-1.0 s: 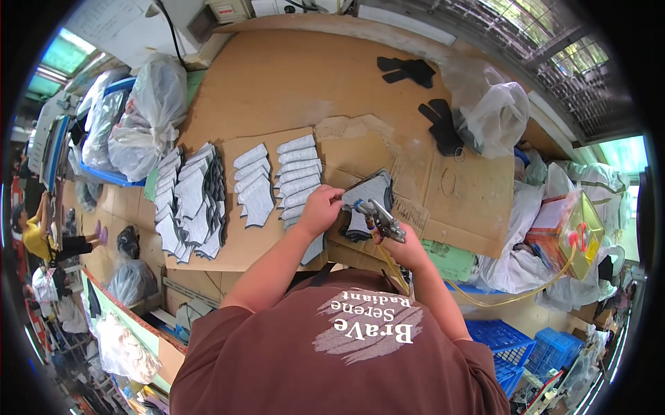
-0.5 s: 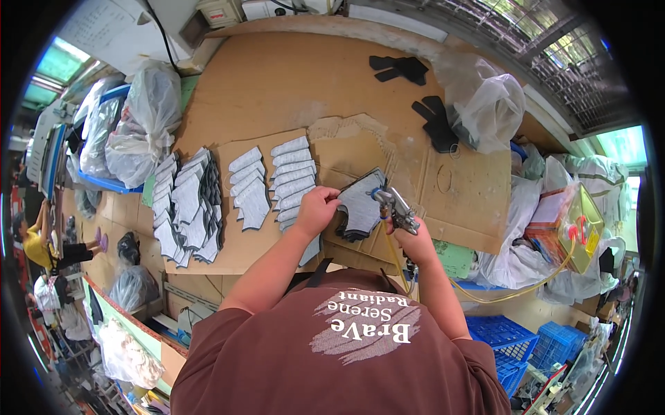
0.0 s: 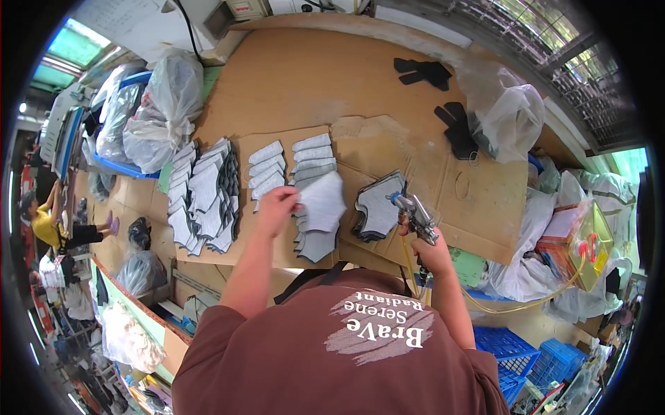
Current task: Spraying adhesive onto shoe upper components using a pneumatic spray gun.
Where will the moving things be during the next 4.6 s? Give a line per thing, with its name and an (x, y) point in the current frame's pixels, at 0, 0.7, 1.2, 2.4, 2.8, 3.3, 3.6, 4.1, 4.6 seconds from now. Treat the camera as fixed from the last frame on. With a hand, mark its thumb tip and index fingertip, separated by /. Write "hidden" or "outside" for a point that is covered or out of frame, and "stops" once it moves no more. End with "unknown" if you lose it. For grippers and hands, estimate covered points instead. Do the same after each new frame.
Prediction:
pneumatic spray gun: (418, 217) (396, 219) (411, 214) (394, 222) (398, 219) (419, 213) (411, 220) (398, 223) (405, 221)
grey fabric shoe piece: (321, 202) (268, 200) stops
grey fabric shoe piece: (379, 204) (379, 204) (378, 203) (270, 211) stops
grey fabric shoe piece: hidden hidden hidden (375, 199) (376, 202) (375, 204) (299, 216) (271, 219) (271, 219)
left hand: (295, 197)/(296, 194) (354, 204)/(353, 192) (357, 206)/(357, 194) (345, 205)/(344, 196) (353, 204)/(354, 194) (349, 203)/(350, 196) (276, 217)/(277, 210) (337, 208)/(336, 198) (357, 206)/(357, 196)
right hand: (410, 239)/(405, 227) (394, 241)/(389, 233) (408, 236)/(401, 229) (395, 243)/(389, 236) (398, 242)/(390, 232) (409, 232)/(406, 225) (405, 241)/(400, 233) (398, 244)/(390, 236) (404, 243)/(397, 234)

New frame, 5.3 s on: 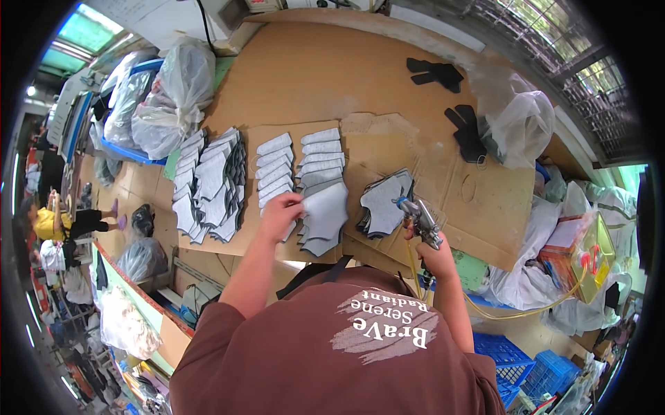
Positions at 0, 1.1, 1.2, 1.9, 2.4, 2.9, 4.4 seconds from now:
pneumatic spray gun: (422, 221) (406, 221) (411, 218) (403, 222) (423, 218) (412, 218) (415, 218)
grey fabric shoe piece: (325, 210) (276, 222) (276, 222) (276, 222) (276, 222) (276, 222) hidden
grey fabric shoe piece: (384, 203) (378, 204) (378, 204) (376, 203) (281, 231) stops
grey fabric shoe piece: hidden hidden hidden hidden (384, 202) (384, 202) (321, 155)
left hand: (301, 208)/(301, 202) (357, 206)/(354, 196) (357, 206)/(354, 196) (355, 204)/(354, 196) (262, 232)/(262, 223) (323, 209)/(321, 202) (300, 153)/(300, 150)
right hand: (416, 244)/(410, 234) (404, 242)/(397, 234) (409, 239)/(402, 231) (399, 242)/(395, 235) (417, 242)/(410, 231) (410, 242)/(400, 227) (411, 240)/(405, 230)

